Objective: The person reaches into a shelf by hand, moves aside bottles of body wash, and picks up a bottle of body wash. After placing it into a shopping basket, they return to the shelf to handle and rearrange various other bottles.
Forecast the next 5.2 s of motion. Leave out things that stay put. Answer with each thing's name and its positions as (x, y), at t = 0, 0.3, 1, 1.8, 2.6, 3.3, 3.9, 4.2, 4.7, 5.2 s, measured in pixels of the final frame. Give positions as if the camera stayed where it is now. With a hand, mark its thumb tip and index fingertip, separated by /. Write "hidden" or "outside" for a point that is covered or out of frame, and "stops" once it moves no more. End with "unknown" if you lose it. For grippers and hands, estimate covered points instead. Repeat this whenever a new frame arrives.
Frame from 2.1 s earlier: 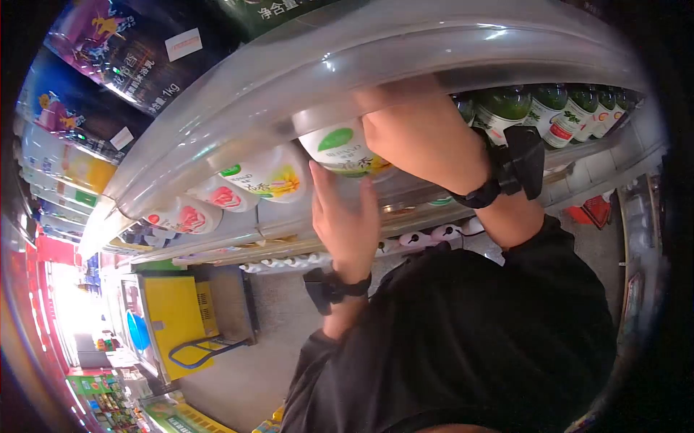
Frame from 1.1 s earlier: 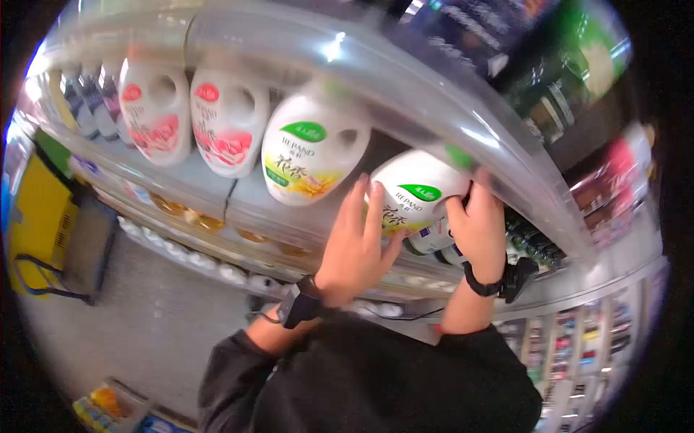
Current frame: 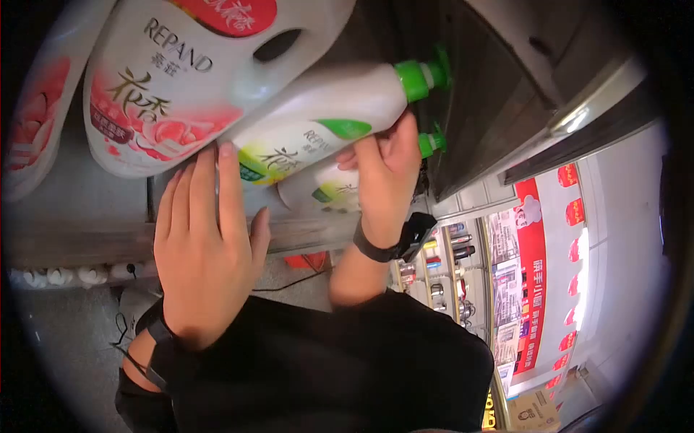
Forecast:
white bottle with green pump: (314, 124) (319, 128) (321, 148) stops
white bottle with red pump: (195, 70) (195, 70) (195, 70) (203, 50) (218, 90) stops
left hand: (246, 218)/(225, 147) (262, 211)/(243, 146) (228, 248)/(183, 201) (149, 165)/(92, 124) unknown
right hand: (359, 126)/(372, 105) (366, 127)/(368, 115) (375, 204)/(406, 170) (290, 84)/(366, 24) (345, 153)/(400, 94) unknown

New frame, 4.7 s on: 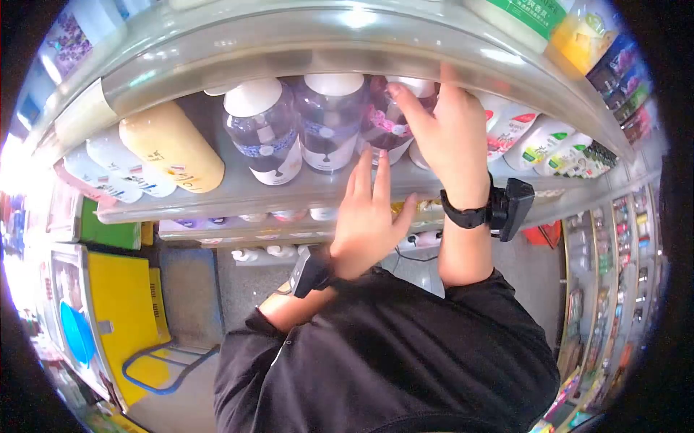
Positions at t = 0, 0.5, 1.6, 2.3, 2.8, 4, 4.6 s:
opaque pink body wash bottle: (81, 189) (81, 189) (81, 189) (81, 189) (87, 174) (81, 181) (81, 181)
left hand: (408, 196)/(380, 151) (261, 192)/(226, 170) (261, 200)/(218, 176) (84, 204)/(73, 183) (99, 200)/(97, 178) (104, 206)/(85, 181) (86, 219)/(72, 206)
right hand: (392, 90)/(425, 66) (358, 97)/(395, 57) (344, 171)/(341, 151) (161, 170)/(183, 131) (178, 164)/(204, 129) (101, 204)/(110, 170) (93, 210)/(93, 179)

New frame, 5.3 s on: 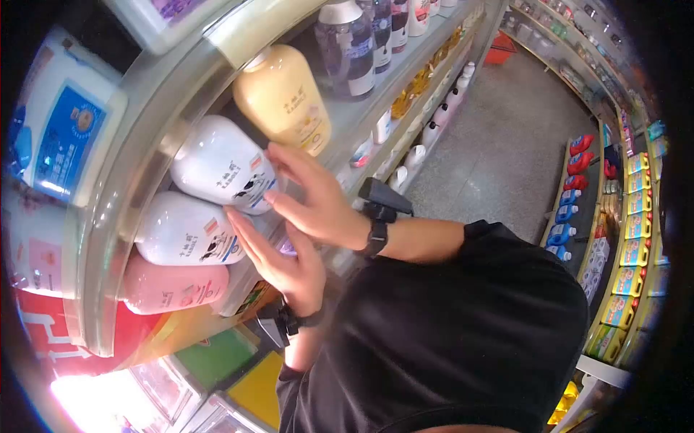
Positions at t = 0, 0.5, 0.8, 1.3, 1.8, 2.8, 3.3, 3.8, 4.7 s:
left hand: (281, 225)/(232, 211) (324, 201)/(278, 167) (345, 202)/(300, 170) (386, 173)/(355, 133) (380, 96)/(335, 71) (362, 75)/(324, 66) (364, 67)/(313, 69) (369, 74)/(316, 67) (375, 71)/(320, 74)
right hand: (271, 193)/(273, 147) (306, 120)/(327, 76) (291, 133)/(302, 84) (359, 105)/(365, 80) (399, 54)/(410, 30) (418, 56)/(414, 54) (425, 50)/(420, 48) (511, 76)/(499, 72) (569, 51)/(574, 60)

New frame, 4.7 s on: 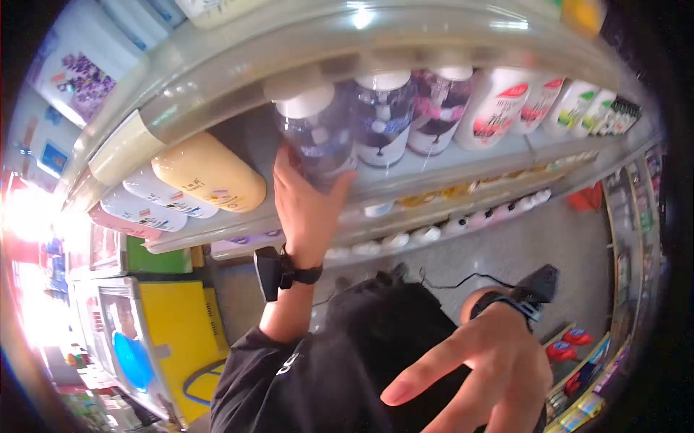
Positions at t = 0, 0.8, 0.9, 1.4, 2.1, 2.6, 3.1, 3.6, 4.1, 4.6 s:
clear purple pump bottle: (318, 135) (316, 120) (316, 120) (316, 127) (324, 137) (318, 129) (338, 145) (328, 154) (309, 139) (312, 140)
left hand: (351, 173)/(284, 146) (343, 139)/(298, 112) (345, 141)/(298, 113) (337, 165)/(277, 128) (280, 77)/(295, 68) (256, 71)/(278, 60) (342, 89)/(325, 54) (330, 139)/(321, 76) (309, 95)/(283, 57) (306, 82)/(281, 66)
right hand: outside (421, 97)/(428, 56) (412, 85)/(416, 40) (377, 67)/(368, 44) (330, 170)/(350, 123) (323, 187)/(355, 130) (355, 181)/(372, 136) (318, 191)/(358, 108) (287, 166)/(341, 96) (284, 164)/(340, 101)

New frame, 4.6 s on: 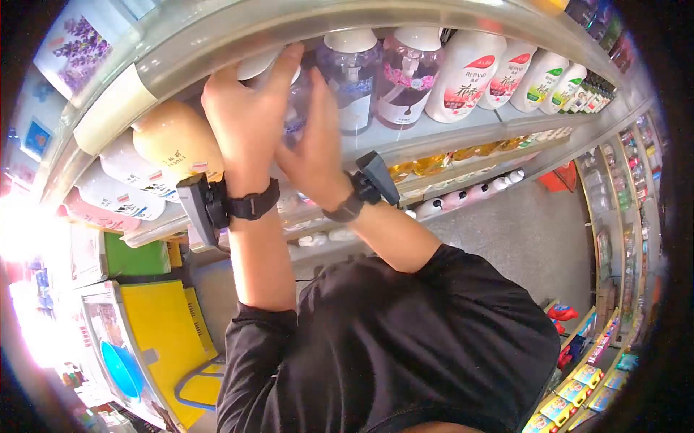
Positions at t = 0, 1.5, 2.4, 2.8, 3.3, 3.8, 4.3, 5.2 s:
clear purple pump bottle: (291, 106) (293, 106) (295, 180) (321, 238) (338, 242) (325, 258) (332, 269) (331, 274)
left hand: (288, 49)/(263, 38) (295, 79)/(277, 52) (300, 151)/(278, 70) (312, 202)/(323, 162) (335, 193)/(340, 175) (340, 217)/(348, 190) (322, 232)/(358, 208) (308, 240)/(336, 217)
right hand: (263, 133)/(317, 71) (267, 152)/(320, 74) (301, 243)/(287, 131) (321, 267)/(306, 212) (303, 197)/(308, 189) (316, 203)/(323, 206) (332, 226)/(310, 209) (352, 257)/(342, 193)

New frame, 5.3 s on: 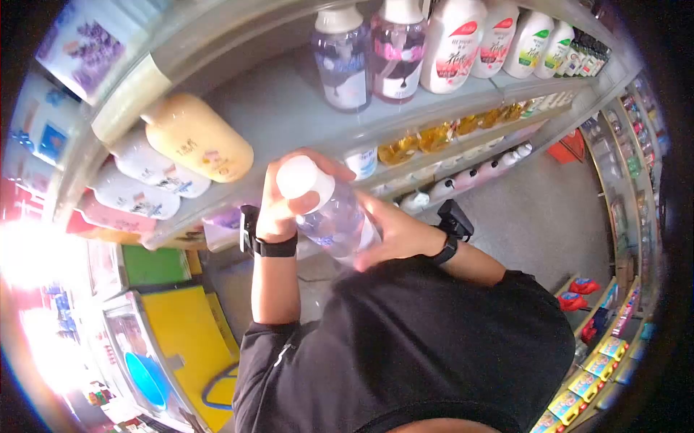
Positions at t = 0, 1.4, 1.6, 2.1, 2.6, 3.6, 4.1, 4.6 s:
clear pink pump bottle: (397, 52) (397, 52) (397, 52) (397, 52) (398, 57) (405, 66) (395, 74) (399, 76)
clear purple pump bottle: (342, 61) (352, 72) (341, 69) (343, 63) (353, 36) stops
clear purple pump bottle: (331, 216) (289, 81) (291, 82) (294, 82) (294, 81) (302, 53) stops
left hand: (311, 199)/(330, 166) (315, 87)/(264, 69) (316, 90)/(262, 70) (321, 91)/(266, 71) (319, 92)/(265, 71) (411, 45)/(423, 18) (389, 12)/outside (400, 8)/outside
right hand: (358, 263)/(335, 182) (329, 33)/outside (318, 22)/outside (338, 16)/outside (380, 1)/outside (398, 21)/outside (409, 14)/(419, 6) (408, 22)/(423, 1)

